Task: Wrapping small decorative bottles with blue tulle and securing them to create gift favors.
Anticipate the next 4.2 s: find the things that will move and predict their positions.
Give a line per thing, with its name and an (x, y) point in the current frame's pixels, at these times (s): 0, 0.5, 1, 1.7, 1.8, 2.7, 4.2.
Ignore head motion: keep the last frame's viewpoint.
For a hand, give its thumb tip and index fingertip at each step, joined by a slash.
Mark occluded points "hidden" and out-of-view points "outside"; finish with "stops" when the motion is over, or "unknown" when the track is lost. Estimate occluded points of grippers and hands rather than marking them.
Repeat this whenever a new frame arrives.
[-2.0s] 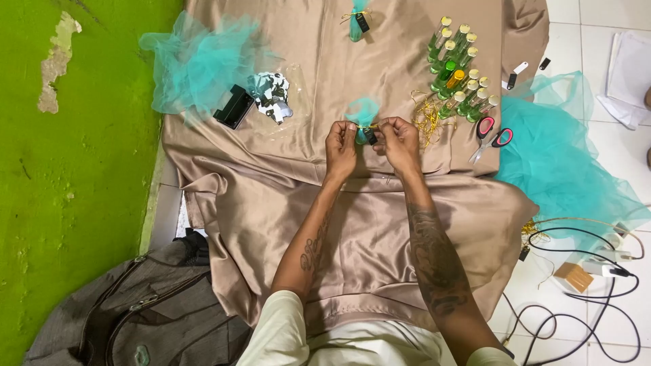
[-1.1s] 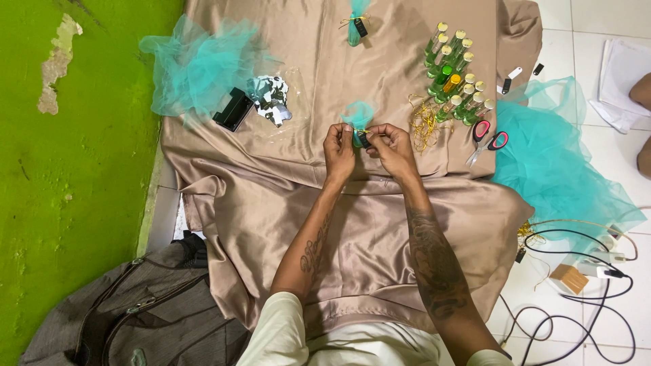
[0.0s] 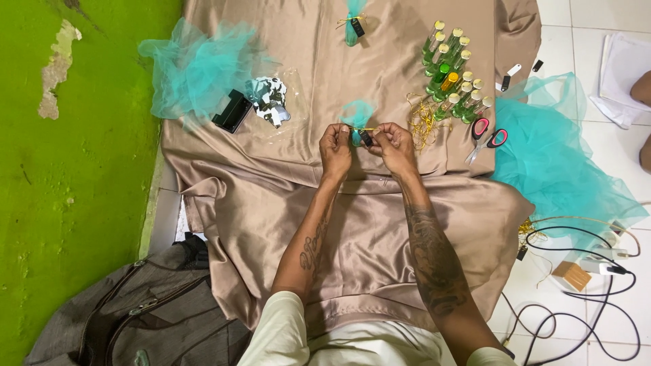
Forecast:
left hand: (344, 126)/(350, 128) (328, 147)/(326, 132) (320, 187)/(322, 185) (320, 192)/(322, 189) (321, 192)/(323, 190) (322, 192)/(324, 190) (374, 268)/(374, 241)
right hand: (373, 131)/(373, 130) (393, 161)/(395, 145) (390, 201)/(388, 192) (382, 211)/(386, 204) (381, 212)/(386, 205) (382, 212)/(386, 206) (377, 210)/(381, 201)

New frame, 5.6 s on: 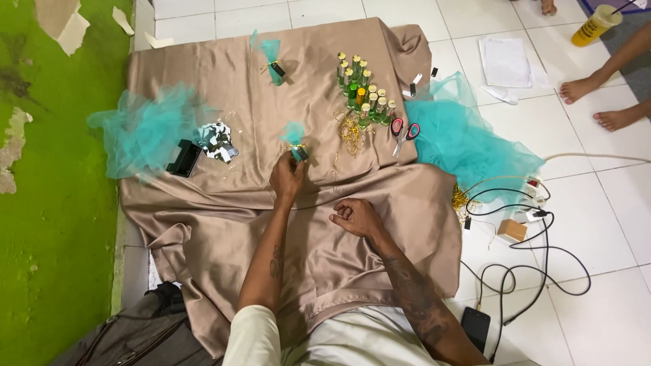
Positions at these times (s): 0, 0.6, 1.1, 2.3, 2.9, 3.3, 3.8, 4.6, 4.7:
tulle-wrapped bottle with gold tie and black tag: (297, 145) (258, 93) (245, 74) (252, 65) stops
left hand: (303, 163)/(298, 159) (269, 108)/(262, 105) (257, 91)/(250, 89) (219, 167)/(215, 162) (200, 172)/(183, 171) (204, 176)/(189, 173) (189, 168)/(168, 170) (138, 146)/(135, 148) (137, 135)/(133, 140)
right hand: (333, 219)/(336, 211) (332, 222)/(336, 214) (332, 222)/(335, 214) (331, 225)/(336, 217) (332, 227)/(335, 219) (336, 233)/(334, 224) (327, 220)/(328, 215) stops

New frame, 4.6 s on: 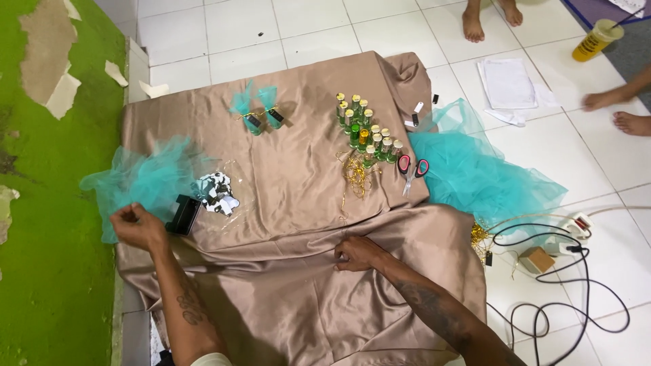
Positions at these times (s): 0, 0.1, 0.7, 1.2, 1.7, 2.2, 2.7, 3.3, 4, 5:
small piece of blue tulle: hidden hidden (113, 194) (22, 175) (292, 249) (327, 266) (310, 254) (296, 215) stops
left hand: (134, 206)/(131, 209) (133, 197)/(128, 202) (119, 196)/(119, 204) outside (257, 237)/(267, 234) (322, 251)/(322, 241) (304, 239)/(286, 235) (282, 200)/(292, 214) (280, 211)/(286, 201) (283, 212)/(289, 214)
right hand: (337, 269)/(339, 259) (337, 270)/(339, 260) (336, 271)/(339, 261) (336, 270)/(338, 260) (337, 268)/(337, 262) (344, 269)/(348, 264) (329, 270)/(322, 248) (325, 215)/(322, 211) stops

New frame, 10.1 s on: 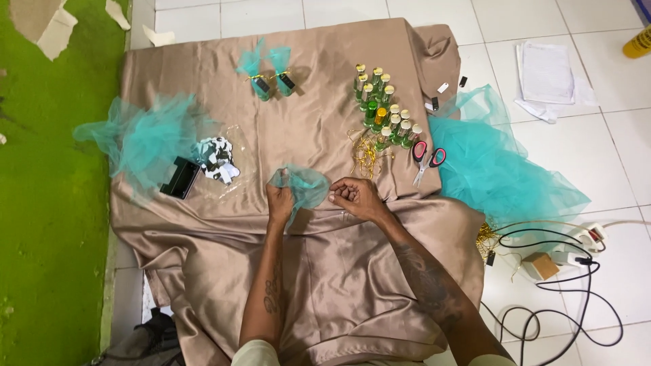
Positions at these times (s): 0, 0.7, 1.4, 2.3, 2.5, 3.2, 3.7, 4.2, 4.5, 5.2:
small piece of blue tulle: (303, 187) (304, 187) (307, 181) (306, 178) (306, 179) (299, 176) (300, 169) (299, 171) (296, 176) (294, 178)
left hand: (287, 183)/(296, 187) (287, 177)/(296, 186) (295, 168)/(304, 173) (295, 165)/(301, 173) (295, 165)/(301, 173) (282, 163)/(288, 167) (277, 158)/(283, 166) (269, 157)/(277, 162) (263, 158)/(274, 160) (262, 167)/(236, 166)
right hand: (331, 199)/(330, 189) (333, 200)/(331, 189) (331, 189)/(332, 189) (328, 187)/(330, 187) (328, 187)/(330, 186) (312, 192)/(329, 171) (334, 148)/(336, 134) (327, 177)/(322, 155) (312, 172)/(299, 164) (304, 194)/(311, 155)

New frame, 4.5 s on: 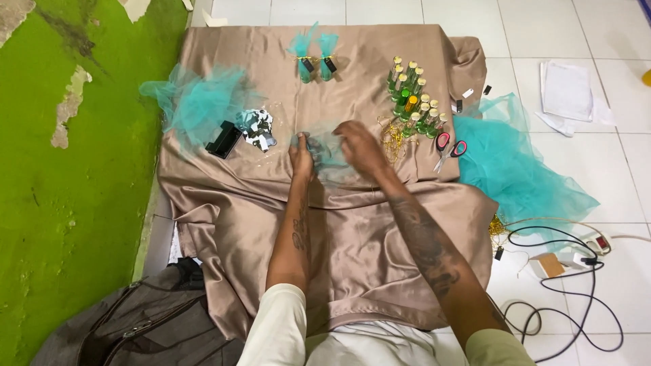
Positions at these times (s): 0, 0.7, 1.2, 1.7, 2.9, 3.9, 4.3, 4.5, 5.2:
small piece of blue tulle: (329, 150) (328, 150) (333, 153) (332, 144) stops
small green glass bottle with gold cap: (410, 125) (410, 125) (410, 125) (410, 125) (410, 125) hidden hidden hidden (341, 127)
left hand: (300, 132)/(309, 136) (303, 134)/(281, 130) (333, 148)/(325, 132) (315, 140)/(298, 122) (339, 155)/(326, 127) (351, 150)/(319, 123) (353, 152)/(319, 122) (351, 152)/(318, 122) (347, 157)/(326, 130)
right hand: (346, 145)/(335, 136) (334, 167)/(344, 134) (341, 154)/(356, 128) (354, 157)/(359, 137) (334, 163)/(345, 127) (400, 119)/(401, 106) (414, 125)/(417, 118) (410, 118)/(414, 113) (338, 130)/(334, 115)

